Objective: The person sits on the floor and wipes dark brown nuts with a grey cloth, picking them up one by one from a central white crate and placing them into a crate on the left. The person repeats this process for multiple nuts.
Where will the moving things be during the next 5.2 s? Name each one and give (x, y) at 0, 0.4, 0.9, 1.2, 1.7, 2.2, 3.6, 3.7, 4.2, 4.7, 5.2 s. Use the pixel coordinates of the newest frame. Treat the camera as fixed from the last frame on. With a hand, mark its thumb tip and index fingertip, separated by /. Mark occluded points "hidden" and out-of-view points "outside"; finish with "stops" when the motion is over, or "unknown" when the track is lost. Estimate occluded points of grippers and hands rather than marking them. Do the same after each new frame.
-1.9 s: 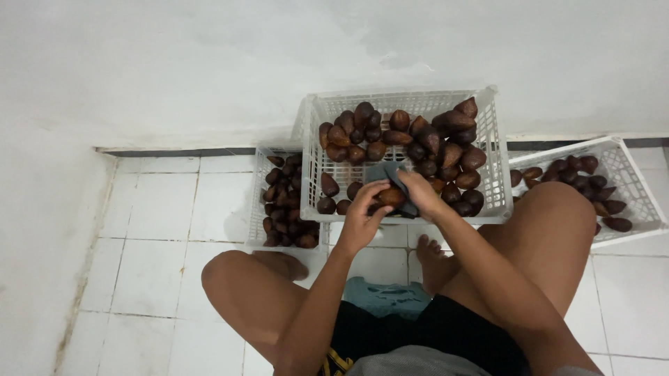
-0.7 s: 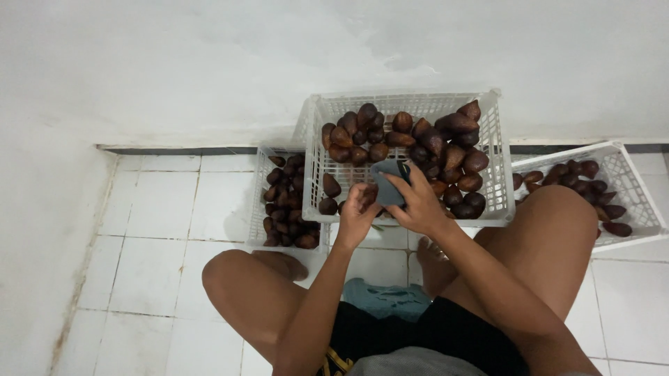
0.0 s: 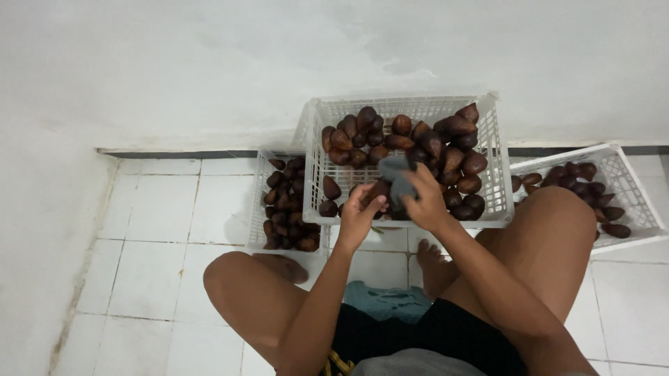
grey cloth: (397, 184) (390, 188) (411, 181) (382, 193) (399, 190) (411, 182) (401, 186) (386, 186) (306, 217) (265, 234) (263, 238)
dark brown nut: (378, 193) (380, 208) (389, 192) (363, 199) (396, 207) (395, 197) (359, 193) (351, 192) (277, 204) hidden hidden
left hand: (382, 196)/(379, 188) (392, 208)/(386, 204) (389, 208)/(380, 190) (373, 196)/(375, 187) (396, 211)/(397, 199) (392, 207)/(389, 190) (351, 206)/(343, 188) (345, 202)/(339, 184) (274, 203)/(271, 191) (203, 192)/(193, 186) (201, 182)/(193, 175)
right hand: (398, 188)/(397, 172) (389, 194)/(391, 181) (408, 164)/(406, 169) (387, 210)/(385, 193) (396, 179)/(394, 190) (412, 167)/(412, 188) (405, 179)/(404, 165) (384, 197)/(387, 166) (293, 217)/(295, 179) (243, 227)/(265, 213) (245, 234)/(264, 219)

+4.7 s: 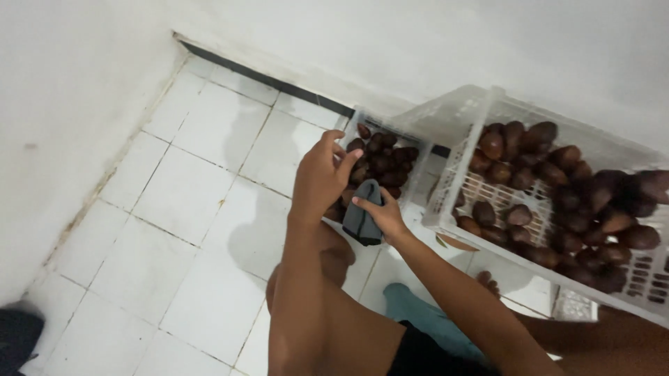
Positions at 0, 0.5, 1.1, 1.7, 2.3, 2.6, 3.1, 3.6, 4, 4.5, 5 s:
grey cloth: (364, 212) (352, 214) (340, 216) (424, 204) outside outside outside outside (632, 236) (621, 225) (620, 227)
dark brown nut: (489, 214) (489, 214) (489, 214) (489, 214) (489, 214) (489, 214) (486, 211) (558, 207) (580, 231) (619, 238) (573, 215)
left hand: (362, 152)/(343, 137) (359, 138)/(342, 123) (356, 150)/(340, 136) (381, 170)/(373, 168) (470, 203)/(466, 199) (484, 214)/(497, 208) (483, 223)/(487, 195) (549, 198)/(555, 191) (596, 233)/(588, 215) (613, 248)/(602, 216) (553, 210)/(560, 202)
right hand: (349, 198)/(365, 187) (322, 196)/(340, 187) (337, 195)/(346, 183) (438, 206)/(442, 182) outside outside outside outside (607, 256)/(635, 214) (626, 211)/(624, 220) (662, 213)/(630, 210)

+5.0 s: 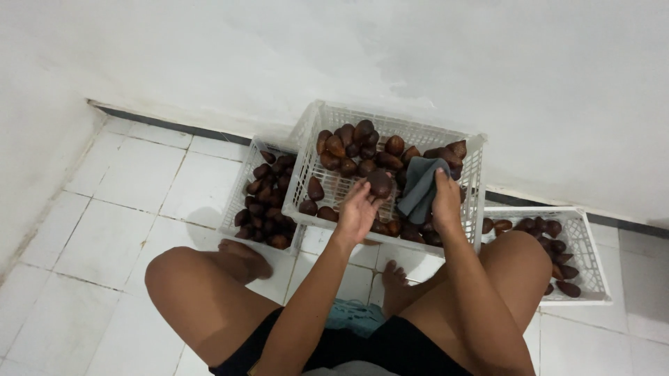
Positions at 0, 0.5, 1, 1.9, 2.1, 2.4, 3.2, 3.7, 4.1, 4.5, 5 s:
grey cloth: (421, 187) (404, 185) (426, 182) (412, 188) (419, 186) (401, 192) (397, 195) (398, 197) (404, 196) (410, 194) (392, 203)
dark brown nut: (379, 184) (384, 199) (388, 198) (391, 204) (388, 196) (382, 195) (379, 197) (379, 196) (381, 196) (381, 198) (376, 212)
left hand: (368, 183)/(374, 176) (398, 203)/(399, 189) (380, 194)/(382, 187) (389, 206)/(388, 194) (381, 195)/(384, 191) (377, 191)/(382, 190) (377, 190)/(382, 190) (374, 192)/(380, 190) (373, 193)/(379, 192) (382, 198)/(384, 190) (384, 216)/(381, 204)
right hand: (437, 169)/(428, 173) (400, 190)/(398, 174) (432, 169)/(430, 167) (414, 173)/(411, 189) (434, 171)/(425, 172) (402, 191)/(399, 180) (400, 191)/(394, 189) (401, 194)/(395, 194) (407, 195)/(400, 193) (416, 191)/(407, 184) (389, 201)/(394, 193)

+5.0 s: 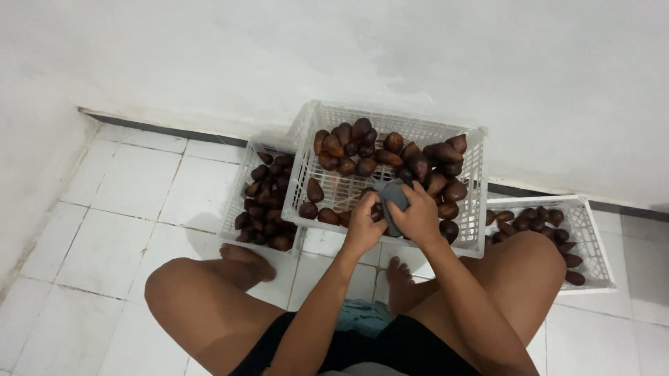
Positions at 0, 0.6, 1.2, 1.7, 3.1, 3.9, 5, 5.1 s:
grey cloth: (394, 202) (403, 205) (424, 191) (424, 192) (413, 193) stops
dark brown nut: (377, 211) (383, 210) (388, 194) (375, 195) (380, 197) stops
left hand: (386, 215)/(382, 203) (396, 215)/(388, 202) (382, 197)/(383, 186) (370, 193)/(377, 185) (385, 199)/(383, 191) (385, 201)/(384, 189) (379, 197)/(385, 190) (379, 197)/(386, 191)
right hand: (390, 199)/(395, 192) (404, 188)/(402, 194) (437, 173)/(431, 184) (439, 173)/(432, 184) (415, 185)/(413, 175) (421, 188)/(408, 171) stops

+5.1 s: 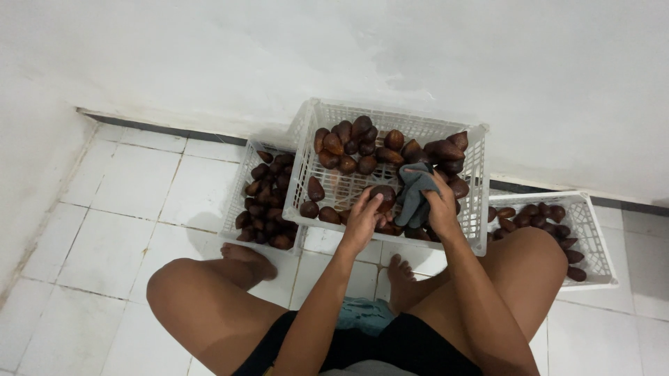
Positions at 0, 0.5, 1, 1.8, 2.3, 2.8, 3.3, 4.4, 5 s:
grey cloth: (416, 192) (415, 193) (415, 193) (415, 194) (391, 202) (406, 209) (415, 196) (397, 215) (371, 215)
dark brown nut: (383, 197) (382, 197) (382, 197) (384, 199) (374, 202) (389, 216) (392, 204) (376, 203) (347, 192)
left hand: (380, 197)/(386, 191) (386, 200)/(387, 190) (384, 199)/(387, 190) (379, 197)/(387, 189) (386, 216)/(381, 190) (395, 225)/(397, 207) (393, 210)/(393, 200) (375, 193)/(385, 187) (347, 198)/(355, 178)
right hand: (421, 185)/(410, 168) (421, 185)/(409, 167) (422, 186)/(409, 167) (421, 186)/(410, 168) (390, 209)/(381, 182) (405, 191)/(401, 197) (421, 185)/(417, 177) (387, 212)/(395, 179) (358, 203)/(366, 172)

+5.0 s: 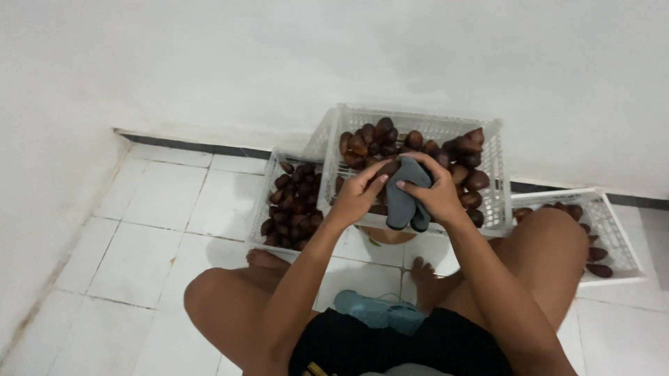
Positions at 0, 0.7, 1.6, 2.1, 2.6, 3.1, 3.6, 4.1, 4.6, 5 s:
grey cloth: (407, 193) (285, 240) (273, 237) (269, 235) (297, 190) (362, 198) (407, 233) (407, 214) (512, 161) (522, 156)
left hand: (386, 176)/(391, 160) (252, 193)/(262, 196) (231, 186)/(231, 173) (233, 190)/(235, 181) (236, 161)/(279, 166) (370, 193)/(364, 180) (411, 240)/(411, 225) (406, 225)/(406, 236) (412, 182)/(412, 185) (409, 203)/(403, 186)
right hand: (394, 183)/(400, 154) (270, 231)/(275, 210) (257, 235)/(272, 225) (259, 217)/(273, 205) (301, 166)/(293, 148) (384, 194)/(384, 159) (403, 219)/(401, 215) (400, 214)/(400, 201) (500, 150)/(511, 156) (511, 144)/(517, 149)

